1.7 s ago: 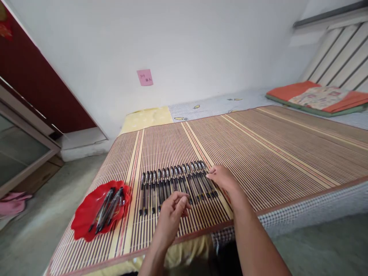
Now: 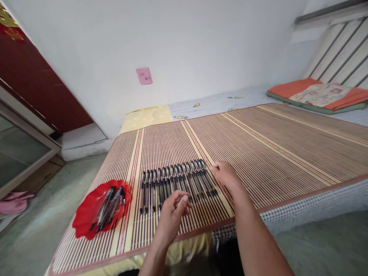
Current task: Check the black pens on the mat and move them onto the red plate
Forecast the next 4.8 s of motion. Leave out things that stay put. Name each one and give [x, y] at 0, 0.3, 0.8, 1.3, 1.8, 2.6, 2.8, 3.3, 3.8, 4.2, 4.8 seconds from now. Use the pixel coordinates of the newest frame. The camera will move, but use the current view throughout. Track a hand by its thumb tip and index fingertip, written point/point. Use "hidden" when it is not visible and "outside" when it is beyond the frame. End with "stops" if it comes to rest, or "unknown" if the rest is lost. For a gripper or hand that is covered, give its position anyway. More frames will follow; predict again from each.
black gel pen: hidden hidden hidden [105, 209] [118, 185] [175, 183] [177, 192] [169, 188] stops
clear and black pen cap: hidden hidden hidden hidden [120, 175] [178, 169] [212, 150] [213, 154] [207, 160] stops
left hand: [189, 194]/[191, 198] [194, 200]/[190, 207] [165, 201]/[164, 208] [101, 204]/[102, 205] [121, 188]/[120, 190] [179, 181]/[176, 188] [181, 187]/[179, 193] [173, 182]/[171, 184] stops
right hand: [213, 169]/[213, 174] [213, 161]/[213, 166] [205, 158]/[206, 162] [207, 157]/[208, 162] [205, 152]/[204, 158] [176, 164]/[177, 170] [206, 148]/[203, 152] [209, 154]/[213, 154] [206, 160]/[209, 163] stops

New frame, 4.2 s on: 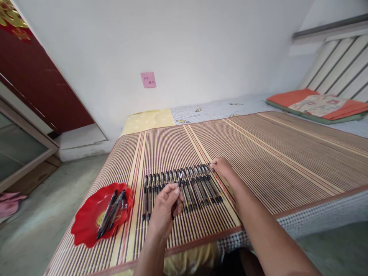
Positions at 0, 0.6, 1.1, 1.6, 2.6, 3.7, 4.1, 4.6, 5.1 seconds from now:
black gel pen: [177, 192] [178, 192] [178, 193] [176, 191] [179, 193] [187, 192] [181, 194] [174, 196] [174, 194]
left hand: [182, 187]/[179, 189] [183, 188]/[180, 191] [184, 188]/[180, 190] [181, 187]/[176, 185] [184, 188]/[180, 192] [191, 192]/[189, 203] [186, 189]/[184, 194] stops
right hand: [208, 165]/[212, 168] [207, 164]/[211, 168] [208, 164]/[211, 167] [176, 173]/[177, 176] [181, 177]/[179, 179] [196, 164]/[196, 162] [203, 160]/[202, 158] [191, 165]/[191, 163] [192, 167]/[189, 167]

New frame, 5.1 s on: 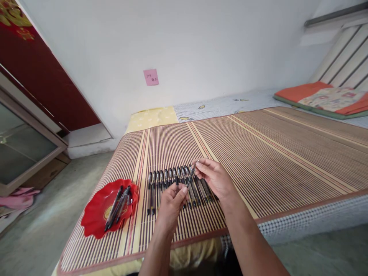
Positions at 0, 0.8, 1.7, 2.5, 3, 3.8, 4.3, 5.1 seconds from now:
black gel pen: [178, 190] [177, 191] [184, 192] [233, 185] [227, 183] stops
left hand: [189, 186]/[187, 191] [189, 185]/[186, 190] [183, 182]/[186, 196] [188, 183]/[192, 183] [192, 185]/[195, 185] [194, 186]/[197, 187] stops
right hand: [195, 164]/[193, 164] [192, 167]/[189, 168] [179, 177]/[180, 180] [221, 169]/[225, 174] [218, 170]/[218, 174] [223, 176]/[225, 181] [225, 176]/[227, 182] [223, 181]/[230, 185]

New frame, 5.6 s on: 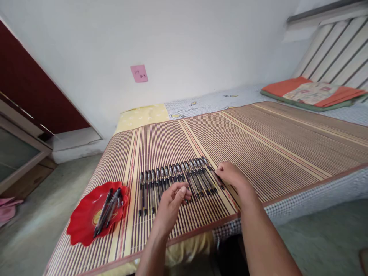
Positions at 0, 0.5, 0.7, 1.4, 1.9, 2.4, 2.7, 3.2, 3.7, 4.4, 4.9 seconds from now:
right hand: [217, 172]/[220, 177] [217, 174]/[217, 179] [216, 173]/[216, 178] [216, 171]/[219, 177] [221, 157]/[219, 160] [219, 170]/[218, 175] [219, 171]/[217, 176] [219, 171]/[217, 176] [212, 154]/[216, 162] [213, 153]/[215, 159] [210, 151]/[210, 157]

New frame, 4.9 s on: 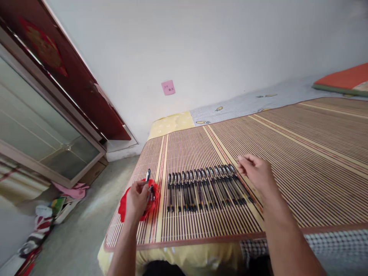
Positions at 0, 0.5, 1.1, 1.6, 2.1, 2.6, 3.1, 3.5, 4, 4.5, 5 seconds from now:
black gel pen: [145, 185] [196, 182] [199, 192] [197, 187] [197, 187] [197, 187] [196, 187] [195, 186] [196, 188] stops
clear and black pen cap: [148, 175] [201, 170] [253, 154] [239, 163] [239, 166] [237, 166] stops
left hand: [148, 184]/[147, 186] [200, 182]/[195, 182] [204, 185]/[203, 192] [200, 183]/[198, 187] [200, 183]/[197, 186] [200, 183]/[198, 187] [200, 184]/[196, 184] [200, 186]/[194, 184] [202, 185]/[197, 189] [203, 186]/[199, 189] [204, 186]/[200, 193]
right hand: [237, 157]/[238, 163] [195, 173]/[198, 175] [250, 153]/[247, 156] [235, 159]/[241, 163] [235, 162]/[238, 164] [234, 162]/[235, 164] [229, 158]/[224, 158] [195, 173]/[200, 175] [198, 176]/[199, 177] stops

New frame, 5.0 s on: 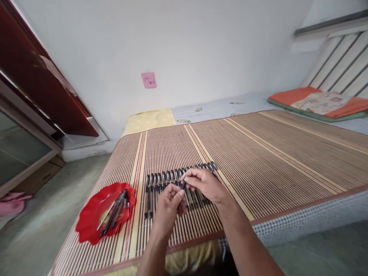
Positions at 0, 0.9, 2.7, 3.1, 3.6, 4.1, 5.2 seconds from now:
black gel pen: [180, 192] [174, 193] [226, 183] stops
left hand: [187, 188]/[183, 196] [178, 185]/[178, 190] [183, 187]/[184, 189] [185, 188]/[185, 190] [185, 188]/[186, 191] [185, 188]/[186, 191] [196, 202]/[183, 215]
right hand: [183, 179]/[180, 181] [201, 163]/[198, 162] [220, 170]/[221, 174] [219, 170]/[220, 175] [223, 176]/[218, 175] [223, 176]/[218, 176] [246, 147]/[239, 156]

